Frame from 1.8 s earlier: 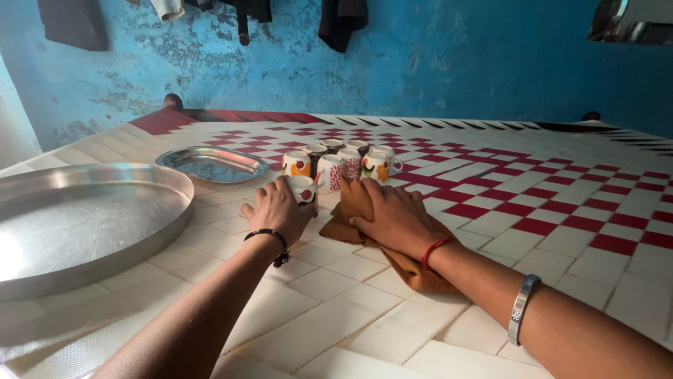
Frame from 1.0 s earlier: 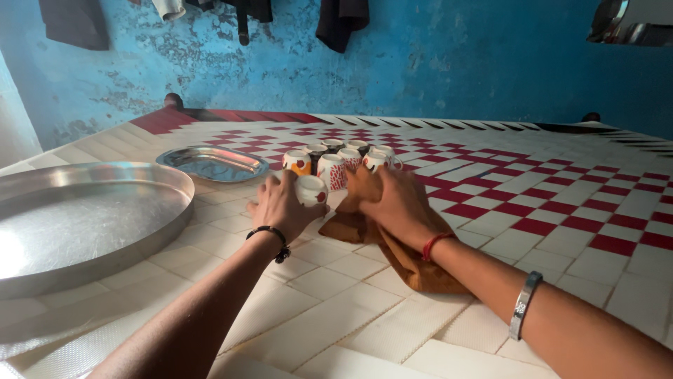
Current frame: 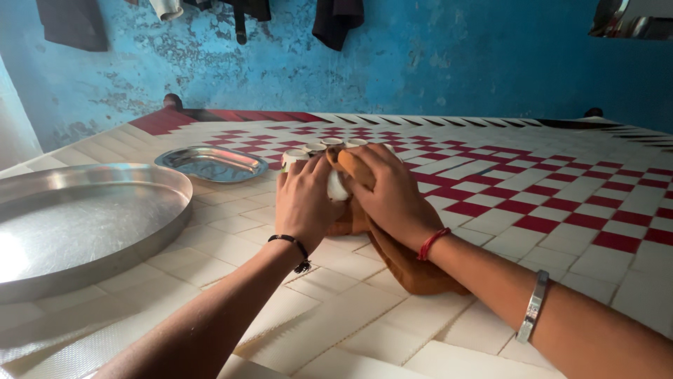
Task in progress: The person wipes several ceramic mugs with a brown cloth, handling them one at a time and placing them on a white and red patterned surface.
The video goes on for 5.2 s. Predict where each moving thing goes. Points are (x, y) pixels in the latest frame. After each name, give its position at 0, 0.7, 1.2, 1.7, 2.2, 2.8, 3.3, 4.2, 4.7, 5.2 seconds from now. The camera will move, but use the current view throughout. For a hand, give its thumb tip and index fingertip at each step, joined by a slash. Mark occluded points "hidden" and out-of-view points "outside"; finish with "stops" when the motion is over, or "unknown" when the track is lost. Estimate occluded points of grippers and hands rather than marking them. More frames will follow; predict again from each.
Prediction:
white mug with colourful dots and wavy stripes: (333, 184) (327, 180) (336, 183) (327, 175) (340, 183) (333, 172) (312, 163) (328, 167) (318, 168) (317, 180)
brown cloth: (387, 240) (389, 244) (388, 241) (388, 245) (391, 238) (384, 232) (376, 239) (387, 241) (380, 244) (400, 241)
left hand: (342, 199)/(333, 155) (334, 195)/(326, 146) (349, 201)/(334, 154) (328, 193)/(324, 145) (352, 200)/(346, 159) (354, 169)/(328, 145) (314, 136)/(297, 150) (338, 150)/(313, 146) (326, 141)/(317, 147) (324, 152)/(324, 182)
right hand: (345, 176)/(347, 153) (345, 194)/(340, 166) (349, 178)/(353, 153) (342, 194)/(341, 165) (354, 168)/(361, 143) (370, 152)/(364, 148) (344, 171)/(347, 149) (342, 171)/(339, 175) (337, 168)/(331, 166) (332, 193)/(334, 188)

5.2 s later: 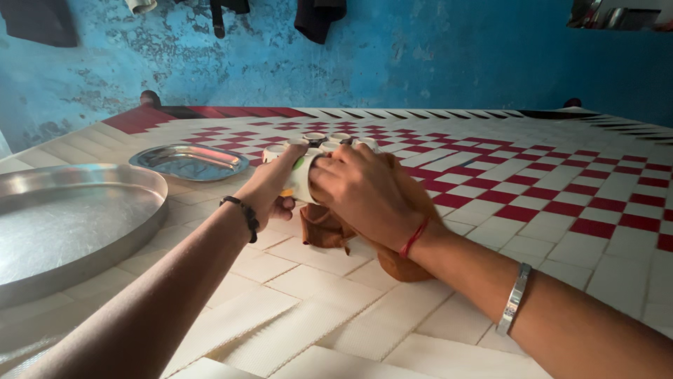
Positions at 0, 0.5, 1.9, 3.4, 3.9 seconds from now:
white mug with colourful dots and wavy stripes: (300, 174) (312, 158) (323, 153) (289, 138) (298, 140)
brown cloth: (384, 232) (363, 242) (355, 210) (335, 236) (336, 226)
left hand: (305, 145)/(307, 176) (323, 136)/(307, 135) (335, 145)/(333, 159) (294, 119)/(301, 140) (307, 124)/(308, 143)
right hand: (314, 186)/(315, 180) (328, 159)/(318, 160) (394, 131)/(389, 113) (312, 160)/(330, 130) (327, 145)/(347, 119)

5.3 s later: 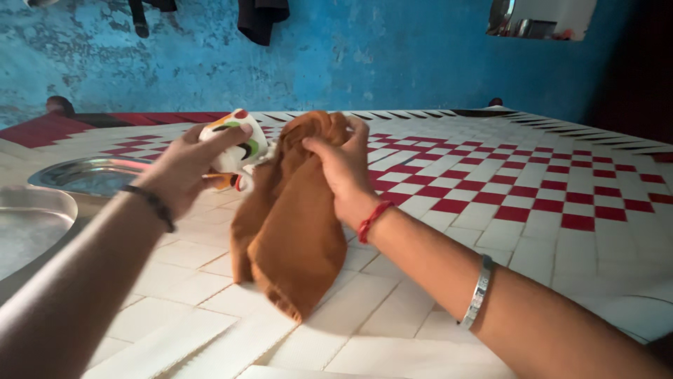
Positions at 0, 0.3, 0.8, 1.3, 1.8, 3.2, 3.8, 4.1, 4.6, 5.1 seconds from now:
white mug with colourful dots and wavy stripes: (234, 142) (237, 151) (236, 138) (252, 152) (252, 163) (241, 148) (309, 140) (359, 143) (426, 153) (465, 166)
brown cloth: (294, 216) (294, 222) (304, 226) (317, 247) (320, 251) (323, 262) (315, 248) stops
left hand: (243, 130)/(242, 130) (244, 123)/(251, 143) (257, 166)/(231, 113) (261, 178)/(250, 135) (264, 179)/(246, 144) (258, 169)/(233, 125) (295, 162)/(243, 143) (309, 225)/(290, 208) (353, 217)/(348, 205) (361, 215)/(349, 194)
right hand: (307, 139)/(336, 117) (268, 153)/(279, 120) (291, 136)/(298, 115) (284, 164)/(267, 139) (271, 177)/(258, 154) (237, 219)/(258, 189) (287, 160)/(318, 130) (341, 162)/(366, 133) (406, 172)/(436, 142) (445, 183)/(479, 158)

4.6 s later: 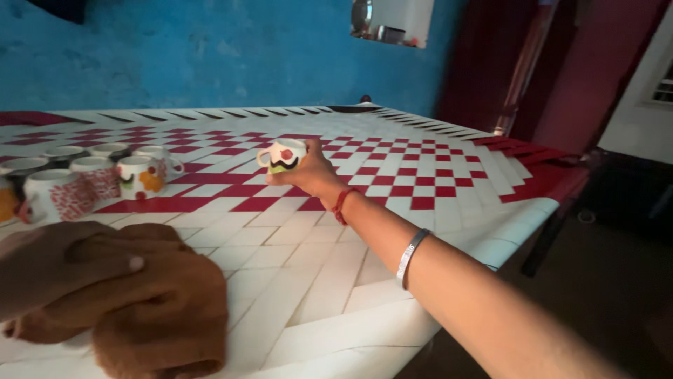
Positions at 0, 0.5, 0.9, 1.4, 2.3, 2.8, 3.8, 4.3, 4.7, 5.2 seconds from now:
white mug with colourful dots and wavy stripes: (285, 158) (327, 167) (322, 166) (350, 171) (357, 185) (340, 191) stops
brown cloth: (142, 295) (142, 295) (142, 295) (142, 295) (142, 295) (142, 295) (173, 303) (169, 308) (170, 310) (177, 311)
left hand: (203, 238)/(201, 225) (217, 233)/(204, 211) (314, 186)/(294, 166) (352, 193)/(337, 186) (336, 199)/(317, 199) (155, 220)/(144, 219) outside outside outside (83, 228)/(58, 176)
right hand: (267, 179)/(298, 145) (311, 185)/(342, 158) (307, 188)/(336, 158) (336, 187)/(368, 164) (340, 205)/(372, 156) (118, 222)/(126, 199) (49, 320)/(62, 256) (76, 308)/(64, 260) (84, 290)/(68, 251) (93, 285)/(82, 243)

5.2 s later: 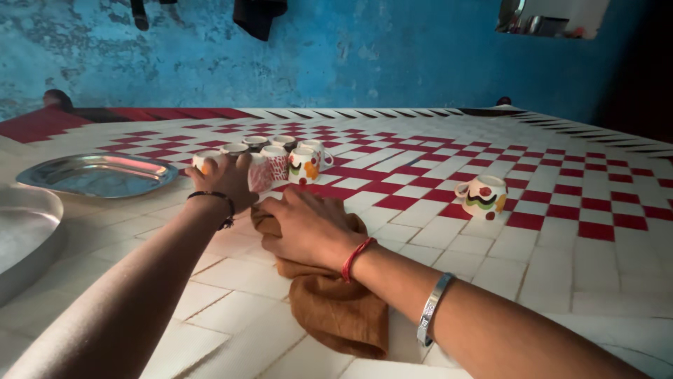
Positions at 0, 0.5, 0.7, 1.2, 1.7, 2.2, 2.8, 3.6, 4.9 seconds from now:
brown cloth: (324, 282) (324, 286) (331, 282) (327, 273) (329, 273) (325, 264) (326, 267) (319, 271) (340, 259)
white mug with red dashes: (256, 173) (257, 167) (254, 181) (249, 219) (244, 197) (251, 190) (242, 186) (222, 182) (271, 226)
left hand: (255, 199)/(245, 156) (266, 182)/(248, 145) (273, 187)/(247, 164) (275, 232)/(250, 180) (253, 219)/(245, 169) (257, 207)/(256, 148) (251, 201)/(251, 142) (248, 182)/(222, 153) (265, 243)/(291, 196)
right hand: (269, 245)/(263, 211) (271, 240)/(265, 208) (279, 220)/(270, 196) (271, 209)/(260, 193) (270, 203)/(260, 189) (271, 175)/(264, 156) (263, 182)/(253, 158) (244, 199)/(231, 171) (293, 178)/(282, 173)

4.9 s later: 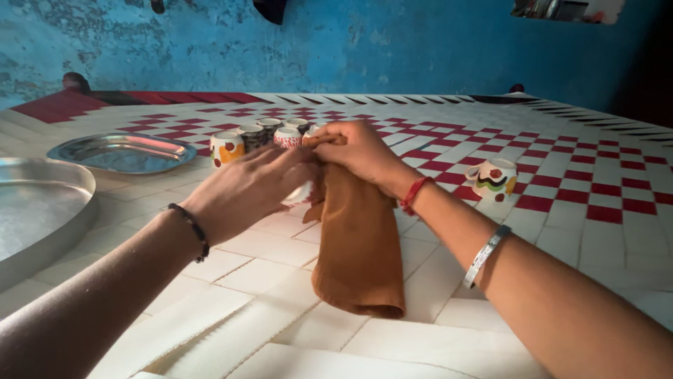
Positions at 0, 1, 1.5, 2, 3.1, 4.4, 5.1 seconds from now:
brown cloth: (355, 234) (351, 224) (316, 226) (311, 239) (308, 238) (307, 251) (312, 252)
white mug with red dashes: (300, 189) (306, 183) (268, 147) (269, 148) (275, 154) (258, 164) (263, 161)
left hand: (289, 211)/(315, 165) (306, 205)/(318, 159) (274, 130)/(266, 139) (270, 134)/(279, 138) (279, 128)/(271, 149) (253, 132)/(254, 165) (255, 125)/(258, 157)
right hand: (315, 150)/(304, 145) (332, 129)/(330, 120) (296, 130)/(300, 118) (289, 151)/(283, 106) (293, 173)/(294, 105) (265, 207)/(266, 169) (276, 215)/(266, 186)

